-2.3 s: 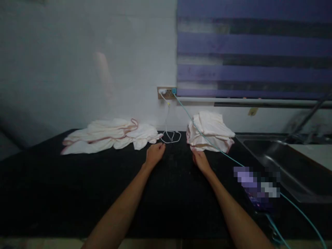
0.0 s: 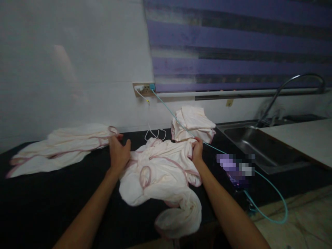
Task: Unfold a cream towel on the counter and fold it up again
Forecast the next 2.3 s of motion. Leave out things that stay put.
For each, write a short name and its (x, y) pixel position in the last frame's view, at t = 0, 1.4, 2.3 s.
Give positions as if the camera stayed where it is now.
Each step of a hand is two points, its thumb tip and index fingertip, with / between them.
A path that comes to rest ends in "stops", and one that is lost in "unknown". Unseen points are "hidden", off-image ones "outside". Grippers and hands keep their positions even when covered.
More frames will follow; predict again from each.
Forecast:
cream towel with pink trim: (161, 176) (159, 197) (166, 200)
right hand: (193, 142)/(193, 138) (183, 187)/(188, 172) (182, 171)/(185, 160)

